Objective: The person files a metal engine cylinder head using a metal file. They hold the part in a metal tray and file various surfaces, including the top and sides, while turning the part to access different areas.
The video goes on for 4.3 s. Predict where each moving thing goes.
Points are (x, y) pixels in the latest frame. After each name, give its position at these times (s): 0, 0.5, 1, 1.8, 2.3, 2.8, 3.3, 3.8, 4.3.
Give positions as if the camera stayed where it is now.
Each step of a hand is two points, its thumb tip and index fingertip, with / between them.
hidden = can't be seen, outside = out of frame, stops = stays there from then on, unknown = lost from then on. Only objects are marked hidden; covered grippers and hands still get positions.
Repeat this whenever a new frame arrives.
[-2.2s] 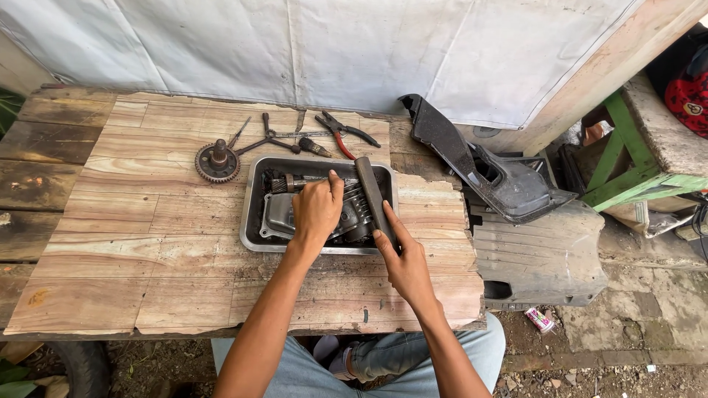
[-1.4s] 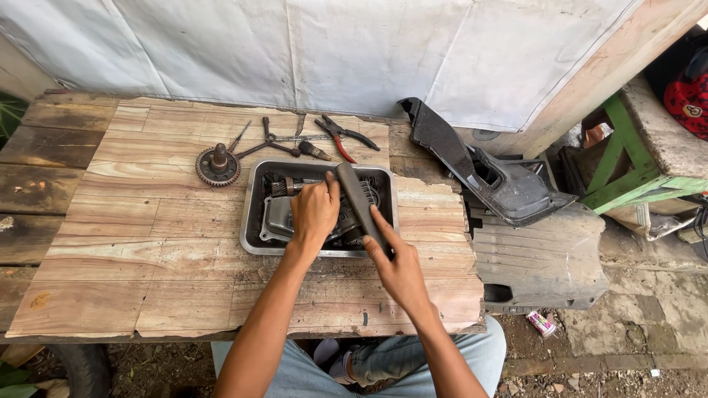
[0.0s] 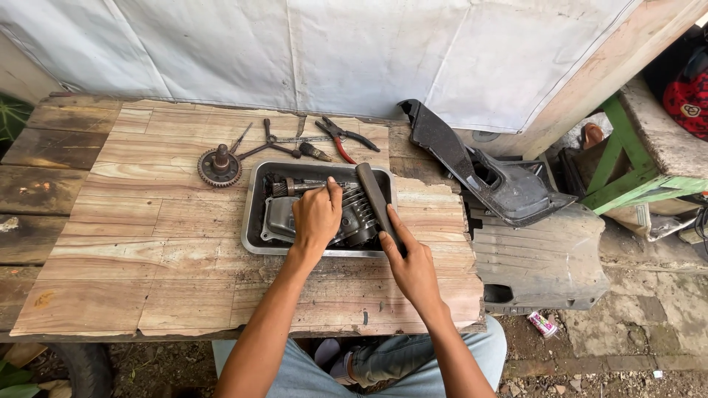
long dark file-like wire brush: (379, 212) (381, 216) (373, 214) (363, 213) (375, 210) (385, 210) (380, 190) (371, 175) (376, 180)
finned metal cylinder head: (352, 216) (355, 217) (350, 216) (341, 217) (350, 216) (357, 216) (358, 213) (357, 201) (356, 201)
left hand: (333, 182)/(337, 208) (341, 181)/(343, 210) (332, 179)/(338, 206) (316, 185)/(333, 203) (334, 194)/(347, 199) (350, 202)/(353, 191) (352, 202)/(352, 187) (364, 218)/(346, 176) (364, 208)/(357, 200)
right hand: (378, 237)/(384, 208) (381, 242)/(386, 212) (372, 238)/(378, 210) (363, 239)/(368, 208) (373, 238)/(381, 205) (386, 228)/(392, 200) (369, 199)/(375, 176) (367, 184)/(365, 164) (365, 179)/(360, 163)

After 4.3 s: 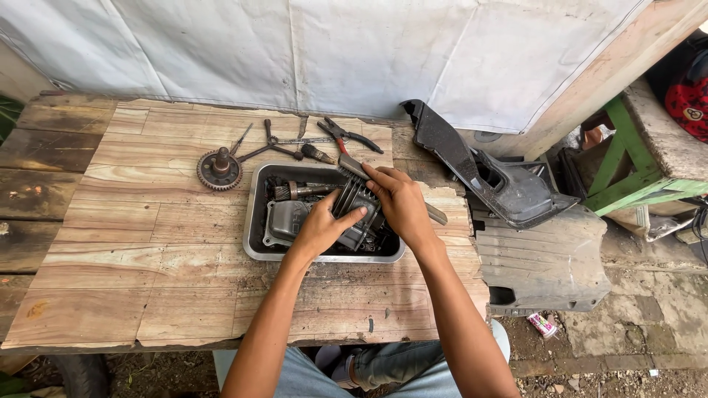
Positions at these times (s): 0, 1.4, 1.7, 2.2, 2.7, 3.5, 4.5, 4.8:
long dark file-like wire brush: (378, 186) (389, 194) (392, 192) (391, 191) (393, 195) (394, 200) stops
left hand: (366, 214)/(358, 205) (367, 214)/(351, 221) stops
right hand: (367, 184)/(361, 168) (361, 188)/(356, 173) (364, 187)/(358, 170) (362, 186)/(355, 169) (362, 189)/(359, 170) (362, 195)/(357, 178) (362, 198)/(357, 184) (366, 194)/(360, 180)

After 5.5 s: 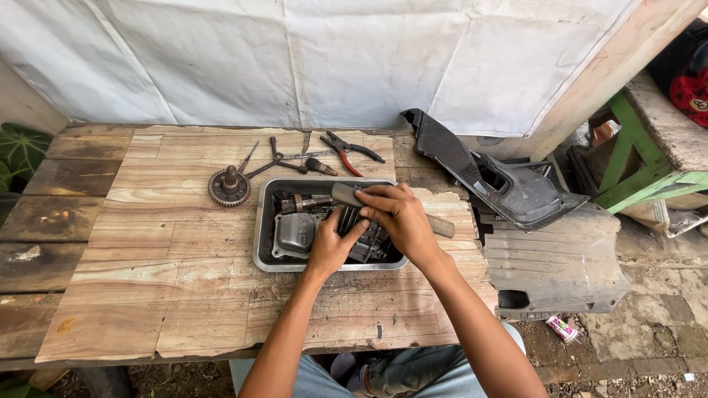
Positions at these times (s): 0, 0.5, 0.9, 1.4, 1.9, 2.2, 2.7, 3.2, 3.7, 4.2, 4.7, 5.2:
long dark file-like wire brush: (393, 210) (393, 207) (393, 201) (390, 198) (389, 195) (388, 210) (389, 207) (391, 203) (389, 207) (384, 206) (375, 196) (376, 202)

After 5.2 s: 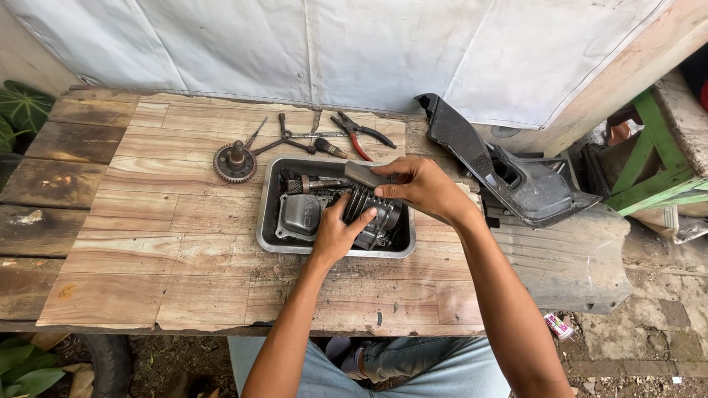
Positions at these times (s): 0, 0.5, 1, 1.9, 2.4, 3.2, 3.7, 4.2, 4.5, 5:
long dark file-like wire brush: (389, 186) (391, 185) (392, 187) (405, 193) (420, 202) (413, 191) (400, 218) (393, 226) (395, 202) (371, 201)
finned metal cylinder head: (372, 213) (372, 213) (374, 214) (374, 213) (375, 207) (373, 187) (360, 207) (359, 210) (359, 211) (356, 214)
left hand: (379, 211)/(366, 215) (379, 212)/(365, 216) (380, 211)/(365, 218) (381, 216)/(367, 210) (380, 214)/(361, 181) (365, 206)/(348, 157) (346, 225)/(343, 184) (381, 237)/(346, 186) (380, 232)/(343, 191) (375, 231)/(340, 198)
right hand: (376, 196)/(374, 174) (376, 194)/(374, 171) (375, 197)/(374, 173) (398, 216)/(404, 185) (404, 210)/(408, 221) (395, 192)/(402, 208) (383, 224)/(385, 236) (382, 246)/(381, 247) (393, 216)/(400, 187) (377, 217)/(369, 188)

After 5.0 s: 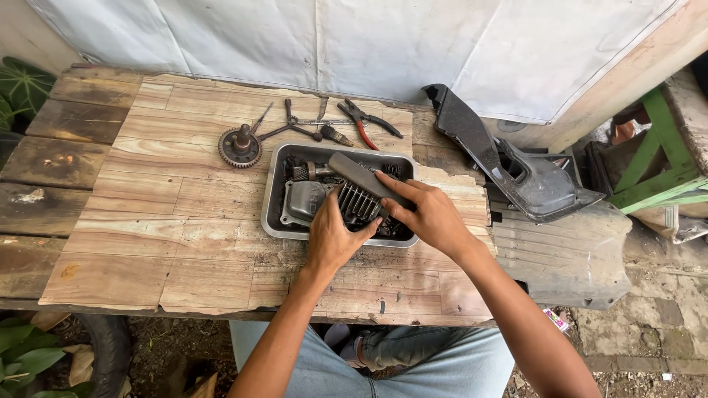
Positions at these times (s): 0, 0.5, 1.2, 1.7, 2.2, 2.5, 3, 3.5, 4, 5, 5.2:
long dark file-like wire brush: (378, 189) (376, 191) (401, 165) (399, 179) (399, 182) (393, 193) (392, 198) (397, 193) (394, 191) (385, 189) (383, 191)
left hand: (380, 220)/(345, 186) (378, 220)/(346, 185) (376, 230)/(345, 190) (376, 235)/(348, 183) (375, 235)/(350, 178) (373, 235)/(349, 181) (373, 235)/(350, 183) (374, 233)/(349, 181) (377, 226)/(344, 184) stops
right hand: (384, 206)/(376, 176) (383, 207)/(374, 180) (410, 181)/(407, 155) (410, 194)/(402, 171) (408, 196)/(400, 172) (400, 211)/(393, 182) (397, 215)/(388, 186) (399, 215)/(393, 185) (397, 209)/(389, 183) (394, 204)/(382, 179) (393, 208)/(381, 184)

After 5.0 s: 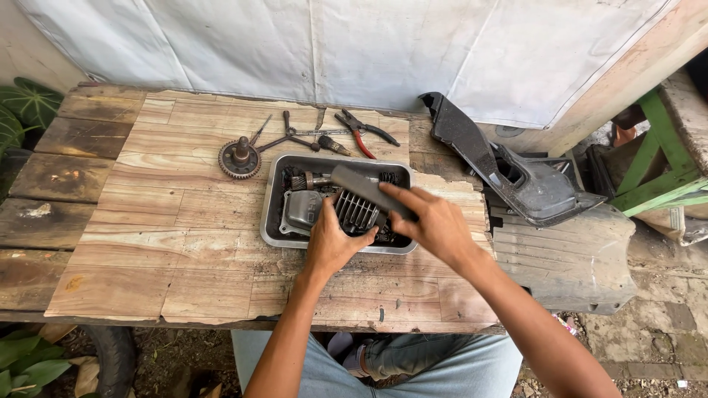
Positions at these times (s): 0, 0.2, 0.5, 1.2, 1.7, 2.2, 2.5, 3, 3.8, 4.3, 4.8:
right hand: (392, 212)/(380, 188) (391, 217)/(379, 193) (397, 205)/(390, 178) (396, 215)/(385, 187) (394, 220)/(381, 196) (392, 218)/(382, 192) (391, 215)/(381, 191) (391, 224)/(380, 198) (394, 219)/(382, 192) (400, 209)/(389, 182) (401, 211)/(389, 187)

